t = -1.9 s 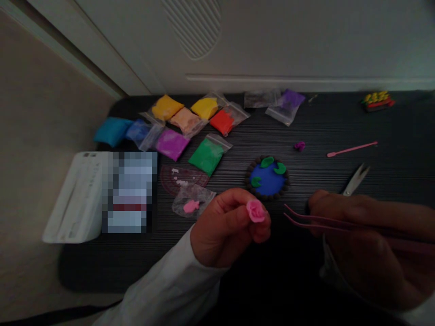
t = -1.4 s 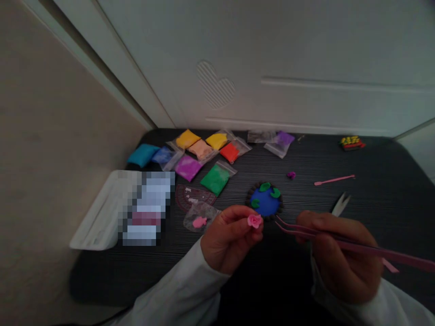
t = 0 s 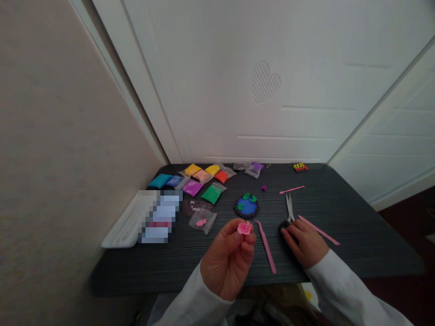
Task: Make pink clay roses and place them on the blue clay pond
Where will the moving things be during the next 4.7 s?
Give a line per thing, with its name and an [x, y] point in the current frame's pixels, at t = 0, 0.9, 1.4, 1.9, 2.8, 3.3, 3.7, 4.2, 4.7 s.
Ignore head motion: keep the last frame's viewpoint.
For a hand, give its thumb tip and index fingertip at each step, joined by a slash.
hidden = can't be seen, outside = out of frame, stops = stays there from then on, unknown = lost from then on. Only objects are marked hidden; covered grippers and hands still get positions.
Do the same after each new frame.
pink clay rose: [244, 228] [251, 224] [244, 217] [246, 222] [251, 227] [248, 225] [248, 225] [249, 222] [235, 217]
black-handled scissors: [290, 217] [295, 241] [299, 263] [289, 260] [286, 257] [285, 255] [284, 254] [286, 252] [302, 243]
left hand: [241, 233]/[241, 223] [248, 229]/[248, 221] [242, 223]/[243, 218] [244, 229]/[243, 223] [247, 233]/[244, 226] [246, 230]/[241, 225] [245, 230]/[243, 223] [246, 230]/[241, 221] [230, 219]/[232, 218]

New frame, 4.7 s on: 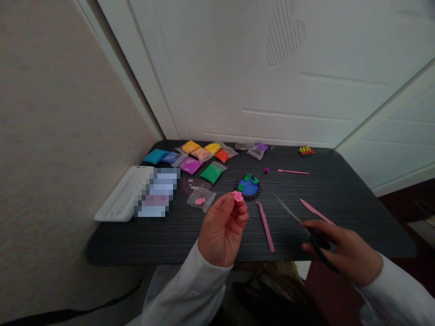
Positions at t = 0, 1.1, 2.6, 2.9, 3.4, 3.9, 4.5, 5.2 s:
pink clay rose: [238, 197] [243, 207] [254, 218] [276, 233] [279, 235] [281, 240] [275, 234] [285, 247]
black-handled scissors: [303, 225] [300, 222] [286, 201] [296, 200] stops
left hand: [233, 198]/[235, 197] [242, 209]/[240, 207] [257, 224]/[251, 213] [275, 237]/[271, 228] [276, 241]/[273, 230] [277, 247]/[278, 237] [274, 241]/[273, 232] [278, 253]/[279, 242]
right hand: [306, 247]/[302, 229] [302, 239]/[301, 222] [292, 212]/[287, 207] [282, 248]/[280, 227] [280, 245]/[278, 231] [284, 246]/[282, 239] [281, 248]/[279, 234] [284, 251]/[285, 242]

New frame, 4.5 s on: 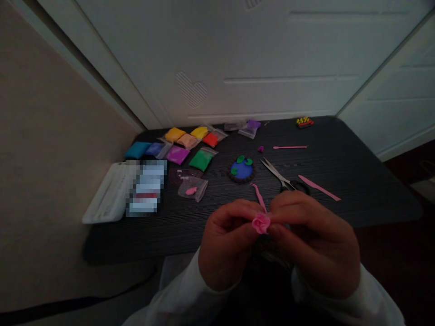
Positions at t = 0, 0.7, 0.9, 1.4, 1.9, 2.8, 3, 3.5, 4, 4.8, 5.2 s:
pink clay rose: [261, 223] [273, 237] [273, 237] [245, 198] [241, 195] [239, 188] [238, 188] [246, 191] [242, 193] [233, 191] [240, 180]
black-handled scissors: [283, 180] [283, 180] [283, 180] [280, 180] [288, 187] [282, 218] [281, 218] [281, 220] [277, 222] [275, 211] [280, 201]
left hand: [260, 231]/[257, 221] [264, 245]/[263, 234] [264, 243]/[263, 234] [238, 201]/[236, 198] [234, 201]/[233, 194] [232, 195]/[233, 188] [232, 196]/[232, 189] [238, 200]/[236, 192] [235, 200]/[233, 194] [228, 196]/[226, 191] [229, 196]/[227, 191]
right hand: [271, 236]/[265, 223] [273, 241]/[271, 233] [272, 241]/[269, 231] [285, 196]/[279, 181] [297, 203]/[295, 190] [292, 238]/[284, 217] [291, 239]/[283, 218] [288, 241]/[281, 219] [285, 238]/[277, 219] [291, 220]/[279, 206] [299, 210]/[286, 197]

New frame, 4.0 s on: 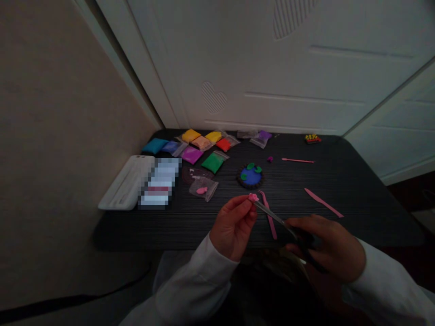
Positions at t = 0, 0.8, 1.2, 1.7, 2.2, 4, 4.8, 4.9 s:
pink clay rose: [254, 197] [246, 194] [250, 185] [270, 184] [274, 188] stops
pink curved tweezers: [271, 218] [271, 218] [271, 218] [271, 218] [271, 218] [269, 200] [305, 165] [300, 164]
black-handled scissors: [287, 227] [284, 218] [290, 208] [301, 203] [311, 205] [289, 172] stops
small pink clay scrap: hidden hidden [244, 196] hidden hidden [233, 207] hidden hidden
left hand: [249, 203]/[248, 197] [242, 198]/[240, 193] [244, 198]/[243, 193] [228, 201]/[228, 204] [228, 206]/[225, 204] [234, 209]/[230, 202] [233, 192]/[231, 188] [233, 193]/[231, 187]
right hand: [291, 245]/[285, 226] [298, 228]/[287, 214] [306, 220]/[295, 206] [313, 214]/[305, 205] [326, 216]/[317, 204] [269, 215]/[264, 215] [296, 180]/[295, 170] [293, 178]/[290, 171]

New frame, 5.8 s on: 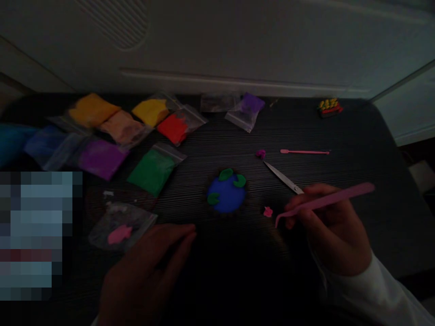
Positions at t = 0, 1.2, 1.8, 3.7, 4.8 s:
pink clay rose: [268, 212] [268, 212] [270, 215] [214, 182] [216, 181]
pink curved tweezers: [326, 199] [321, 198] [320, 199] hidden [266, 204]
left hand: [194, 243]/[194, 230] [194, 245]/[195, 230] [193, 246]/[196, 233] [194, 249]/[198, 238] [212, 181]/[212, 176]
right hand: [301, 212]/[309, 192] [295, 195]/[307, 196] [295, 195]/[308, 196] unknown

